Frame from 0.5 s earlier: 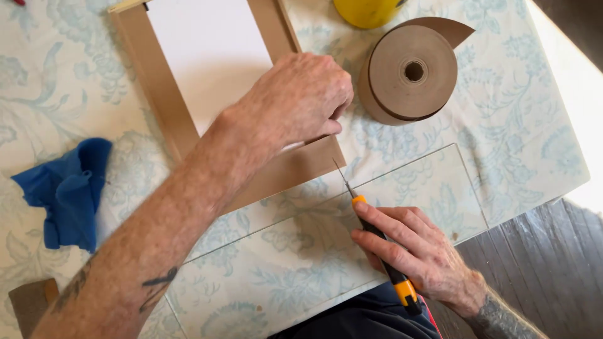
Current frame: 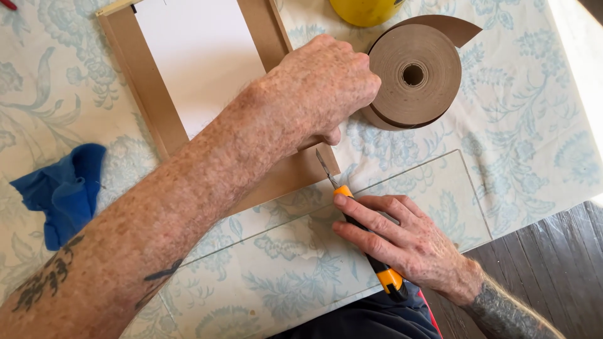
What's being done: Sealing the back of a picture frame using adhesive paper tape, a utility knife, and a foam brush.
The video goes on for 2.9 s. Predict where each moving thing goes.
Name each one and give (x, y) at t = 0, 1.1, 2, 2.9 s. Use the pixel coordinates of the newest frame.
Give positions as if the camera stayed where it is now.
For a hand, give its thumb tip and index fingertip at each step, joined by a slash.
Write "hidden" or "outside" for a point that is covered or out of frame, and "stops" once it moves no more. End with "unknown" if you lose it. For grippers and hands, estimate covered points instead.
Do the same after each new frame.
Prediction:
black and orange utility knife: (366, 234) (365, 225) (354, 221) (364, 255)
left hand: (329, 127)/(341, 104) (332, 134)/(340, 101) (334, 138)/(337, 91) (330, 134)/(339, 93)
right hand: (365, 241)/(338, 221) (358, 225)/(340, 204) (343, 224)/(335, 202) (349, 254)/(341, 231)

